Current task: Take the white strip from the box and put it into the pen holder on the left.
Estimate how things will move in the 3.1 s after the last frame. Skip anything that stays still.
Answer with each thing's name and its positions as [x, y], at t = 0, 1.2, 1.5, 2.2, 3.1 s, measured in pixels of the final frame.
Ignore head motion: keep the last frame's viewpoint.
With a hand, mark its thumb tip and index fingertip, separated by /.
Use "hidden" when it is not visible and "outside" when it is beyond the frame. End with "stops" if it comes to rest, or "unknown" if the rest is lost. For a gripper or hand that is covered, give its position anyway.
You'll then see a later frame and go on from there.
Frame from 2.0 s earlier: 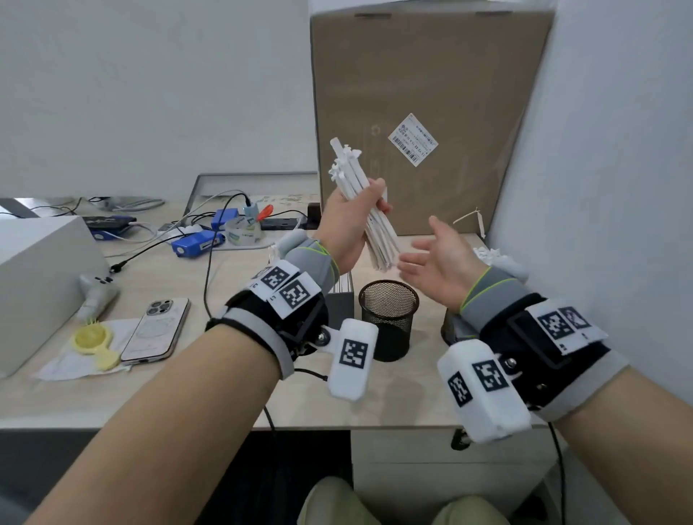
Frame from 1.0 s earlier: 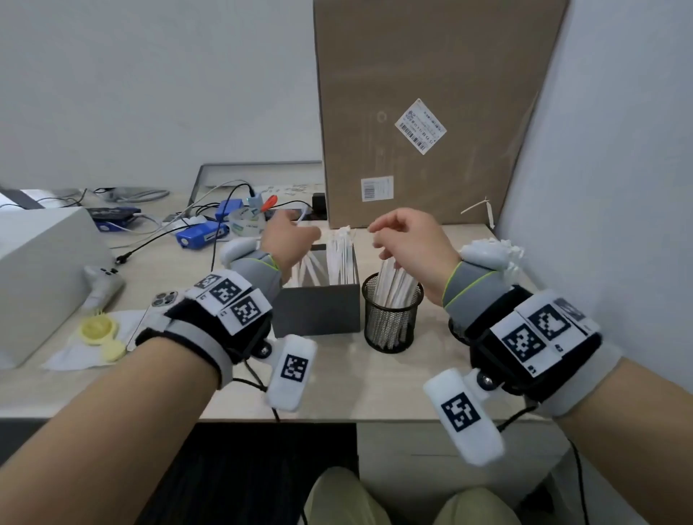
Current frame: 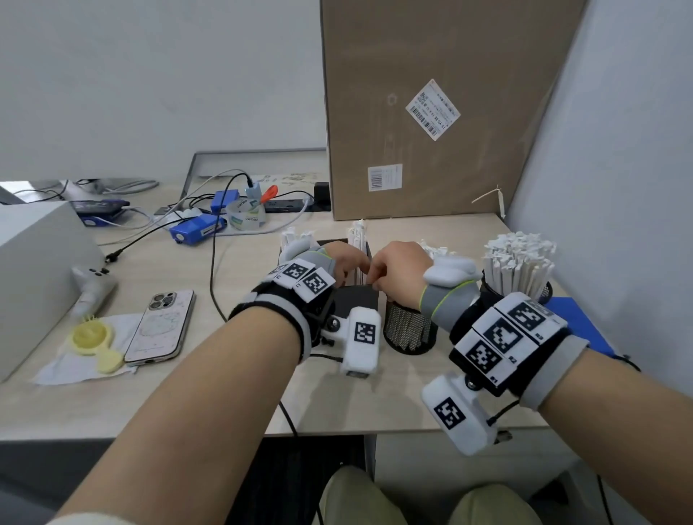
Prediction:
bundle of white paper-wrapped strips: [357, 254] [340, 232] [346, 184] [394, 186] [427, 278]
left hand: [354, 279]/[367, 261] [342, 217]/[354, 221] [345, 145]/[342, 146] [404, 158]/[411, 161] [447, 266]/[384, 223]
right hand: [378, 281]/[364, 283] [380, 276]/[368, 276] [419, 211]/[403, 228] [457, 210]/[441, 227] [465, 251]/[453, 264]

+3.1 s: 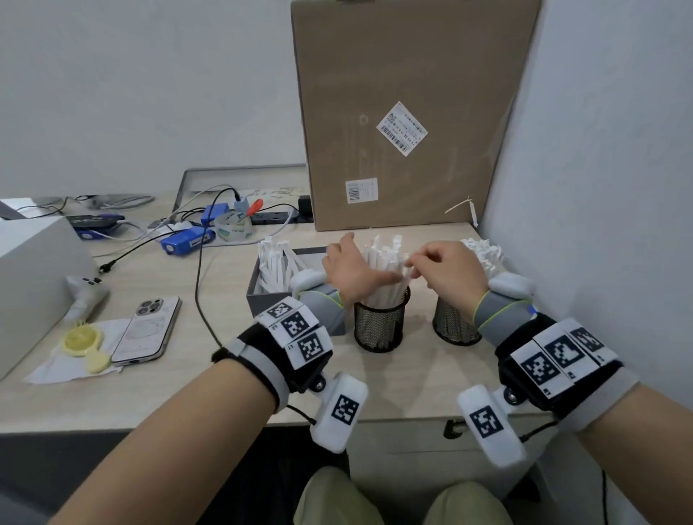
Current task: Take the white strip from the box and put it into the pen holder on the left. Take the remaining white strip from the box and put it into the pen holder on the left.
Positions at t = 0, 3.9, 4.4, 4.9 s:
bundle of white paper-wrapped strips: [277, 268] hidden hidden [293, 310]
right hand: [415, 257]/[406, 269] [336, 313]/[344, 284] stops

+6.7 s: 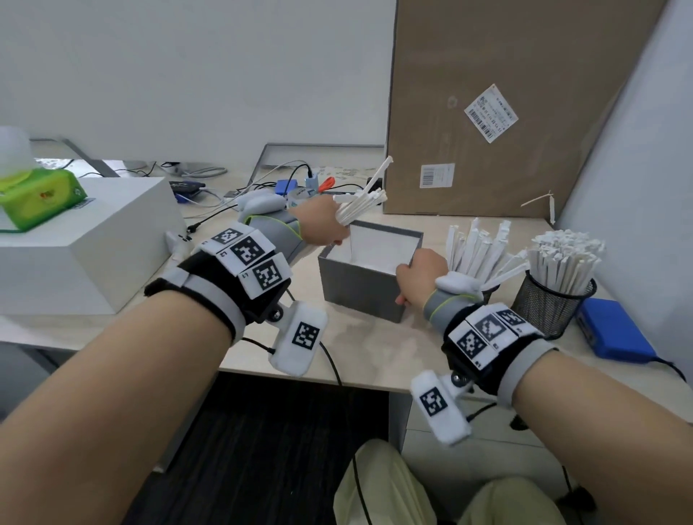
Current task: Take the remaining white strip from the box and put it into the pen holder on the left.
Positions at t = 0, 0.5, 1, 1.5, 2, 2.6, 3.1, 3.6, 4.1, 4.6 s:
bundle of white paper-wrapped strips: [346, 213] [366, 234] [411, 240] [437, 237] [458, 237] [472, 197] [471, 229] [476, 250] [466, 262] [470, 263]
left hand: [343, 226]/[337, 233] [389, 237]/[383, 239] [446, 249]/[432, 244] [471, 249]/[479, 233] [483, 213]/[496, 218] [487, 168]/[476, 166] [484, 215]/[466, 209] [497, 247]/[478, 234] [498, 250]/[452, 214] [475, 246]/[449, 231]
right hand: [411, 268]/[406, 282] [437, 177]/[430, 198] [449, 188]/[432, 198] [436, 205]/[448, 197] [469, 185]/[468, 177] [488, 229]/[486, 220] [494, 253]/[485, 238] [471, 170]/[461, 163] [458, 206]/[449, 196] [483, 226]/[481, 215]

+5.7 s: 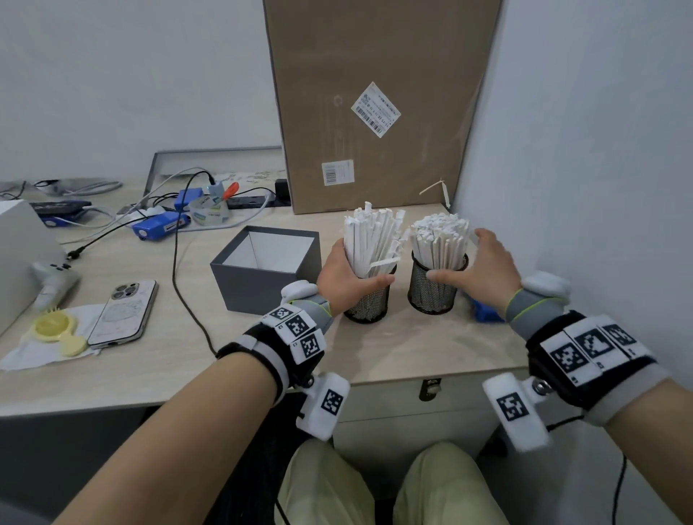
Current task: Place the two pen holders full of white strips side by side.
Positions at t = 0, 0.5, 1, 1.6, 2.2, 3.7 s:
gray open box: [266, 271] [266, 271] [266, 271] [266, 271] [266, 271] [326, 222]
black mesh pen holder: [367, 292] [379, 285] [385, 233] [392, 198] [388, 201] [381, 193]
black mesh pen holder: [435, 284] [433, 282] [431, 219] [425, 191] [417, 196] [412, 189]
left hand: [394, 276]/[356, 242] [399, 263]/[368, 238] [406, 210]/[378, 193] [409, 184]/[384, 173] [404, 187]/[367, 171] [295, 205]/[296, 217]
right hand: [428, 276]/[474, 233] [416, 272]/[447, 244] [416, 209]/[430, 189] [417, 187]/[428, 175] [408, 188]/[427, 170] [339, 192]/[348, 211]

